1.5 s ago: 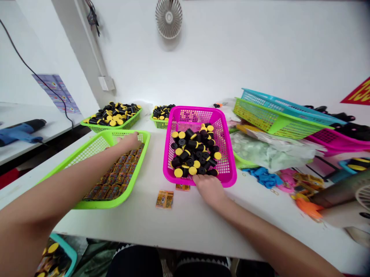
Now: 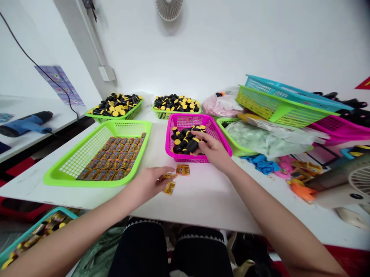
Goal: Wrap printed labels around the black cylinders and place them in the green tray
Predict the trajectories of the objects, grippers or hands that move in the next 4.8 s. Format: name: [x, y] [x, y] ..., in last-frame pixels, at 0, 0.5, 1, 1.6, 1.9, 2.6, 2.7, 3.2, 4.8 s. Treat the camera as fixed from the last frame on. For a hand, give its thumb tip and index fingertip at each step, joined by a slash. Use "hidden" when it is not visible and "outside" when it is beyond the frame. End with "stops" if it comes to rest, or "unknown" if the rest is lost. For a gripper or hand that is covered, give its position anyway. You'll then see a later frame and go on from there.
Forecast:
black cylinder with yellow cap: [193, 145] [206, 155] [203, 162] [194, 165] [191, 165] [188, 167] [188, 168] [187, 171] hidden
orange printed label sleeve: [169, 176] [189, 164] [191, 164] [187, 166] [187, 166] [187, 171] [187, 173] hidden hidden
left hand: [168, 180]/[176, 174] [189, 165]/[192, 154] [189, 166]/[195, 159] [193, 174]/[188, 155] [193, 174]/[183, 156] [199, 175]/[188, 154] [199, 177]/[190, 155] [199, 183]/[195, 156] unknown
right hand: [197, 141]/[190, 135] [212, 152]/[206, 149] [210, 158]/[203, 155] [198, 173]/[195, 160] [197, 165]/[197, 164] [189, 177]/[186, 165] [188, 178]/[184, 168] [189, 182]/[185, 174] [199, 151]/[199, 140]

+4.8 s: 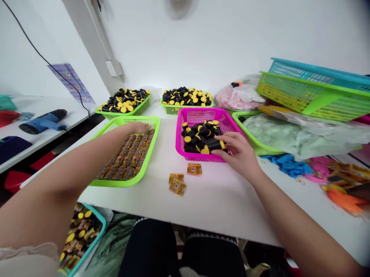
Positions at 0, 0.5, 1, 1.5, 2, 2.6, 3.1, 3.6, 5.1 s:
black cylinder with yellow cap: [216, 145] [223, 147] [225, 148] [223, 150] [217, 155] [209, 160] [207, 163] [208, 159] [198, 174]
orange printed label sleeve: [178, 188] [178, 191] [198, 174] [197, 157] [198, 163] [196, 161] [197, 163] [198, 159] hidden
right hand: [214, 150]/[213, 138] [217, 148]/[216, 137] [215, 150]/[216, 140] [224, 150]/[220, 138] [222, 152]/[215, 143] [211, 164]/[209, 152] [210, 166]/[208, 155] [209, 161]/[209, 151] [200, 180]/[195, 173]

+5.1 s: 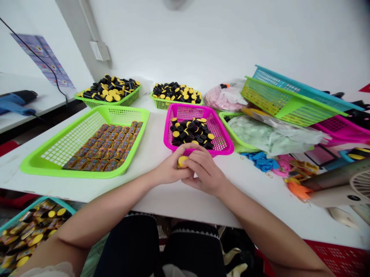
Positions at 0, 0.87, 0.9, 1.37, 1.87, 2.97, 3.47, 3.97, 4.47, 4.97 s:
black cylinder with yellow cap: [183, 162] [149, 165] [140, 157] [127, 118] hidden [130, 123] stops
black cylinder with yellow cap: hidden hidden hidden hidden [213, 139] [212, 139] [207, 146] [206, 147] [195, 149] [191, 155]
orange printed label sleeve: hidden [142, 169] [134, 162] hidden hidden hidden hidden hidden hidden hidden
orange printed label sleeve: hidden [163, 172] [163, 172] [163, 172] [163, 172] [188, 167] [184, 159] [190, 155] [183, 154] [187, 162]
left hand: [194, 173]/[199, 148] [158, 169]/[152, 159] [151, 161]/[145, 151] [134, 116]/[128, 113] [139, 111]/[134, 111] [192, 173]/[193, 169] [194, 161]/[190, 159] [189, 155]/[193, 154] [191, 162]/[190, 147] [190, 162]/[181, 135]
right hand: [185, 171]/[180, 164] [189, 151]/[187, 139] [188, 146]/[186, 136] [190, 140]/[191, 136] [212, 137]/[212, 132] [208, 138]/[208, 131] [206, 145]/[206, 138] [210, 143]/[216, 149] [194, 152]/[202, 156] [196, 160]/[194, 154]

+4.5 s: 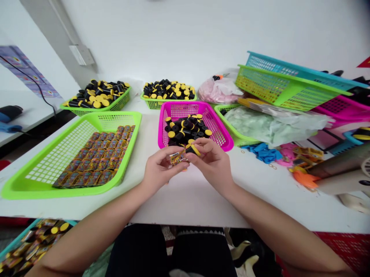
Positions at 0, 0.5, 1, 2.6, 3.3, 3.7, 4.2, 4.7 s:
black cylinder with yellow cap: [189, 153] [187, 159] [179, 159] hidden [114, 129] stops
black cylinder with yellow cap: hidden hidden hidden [193, 130] [205, 146] [213, 140] [204, 147] [197, 150]
orange printed label sleeve: [177, 158] [183, 166] [176, 163] hidden hidden hidden hidden hidden
orange printed label sleeve: hidden hidden hidden [161, 176] [162, 176] [180, 176] [187, 158] [187, 159]
left hand: [187, 165]/[184, 150] [185, 167]/[174, 137] [191, 167]/[178, 135] unknown
right hand: [189, 155]/[199, 158] [192, 164]/[189, 157] [183, 168]/[176, 159] [190, 134]/[191, 125] [198, 151]/[204, 143] [207, 144]/[211, 133] [208, 143]/[205, 138] [201, 144]/[206, 152]

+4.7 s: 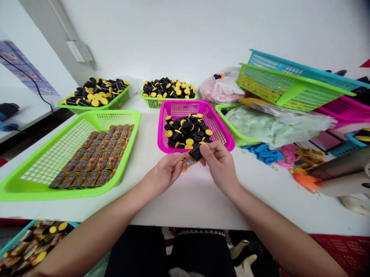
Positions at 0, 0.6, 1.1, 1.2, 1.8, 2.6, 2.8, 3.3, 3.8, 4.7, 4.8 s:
black cylinder with yellow cap: [198, 152] [187, 159] [181, 160] [178, 159] [175, 167] [172, 177] [153, 185] [106, 123] [105, 124] [105, 128] [105, 128]
orange printed label sleeve: [188, 160] [176, 162] [176, 164] [174, 162] [173, 173] [164, 182] [145, 193] hidden hidden hidden hidden
left hand: [180, 164]/[185, 152] [187, 172]/[171, 147] [187, 168]/[164, 136] [186, 163]/[161, 134] [188, 178]/[177, 149] [184, 185]/[173, 157] [162, 193]/[156, 174] [110, 121]/[104, 117] unknown
right hand: [203, 145]/[207, 153] [192, 166]/[193, 154] [185, 171]/[188, 160] [180, 178]/[182, 157] [178, 180]/[172, 166] [175, 189]/[173, 179] [166, 198]/[164, 174] [184, 145]/[185, 146] [199, 136]/[197, 127] [203, 145]/[201, 135] [205, 143]/[203, 133]

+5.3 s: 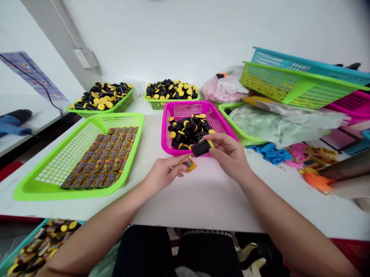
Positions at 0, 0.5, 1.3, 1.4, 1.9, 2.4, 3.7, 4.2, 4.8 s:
black cylinder with yellow cap: [202, 148] [196, 157] [189, 176] [186, 172] [181, 160] [172, 169] hidden [102, 132] [102, 132]
black cylinder with yellow cap: hidden hidden hidden hidden hidden hidden [196, 141] [204, 139] [202, 143]
orange printed label sleeve: [186, 162] [185, 163] [187, 182] [185, 180] [179, 165] hidden hidden hidden hidden
left hand: [186, 167]/[192, 156] [183, 165]/[188, 150] [190, 182]/[178, 138] [188, 177]/[174, 136] [189, 169]/[165, 133] [188, 178]/[176, 139] unknown
right hand: [208, 148]/[204, 139] [203, 156]/[197, 148] [200, 174]/[194, 173] [200, 168]/[191, 168] [184, 172]/[179, 159] [176, 181]/[170, 173] [193, 144]/[192, 140] [204, 143]/[205, 134] [203, 149]/[203, 140]

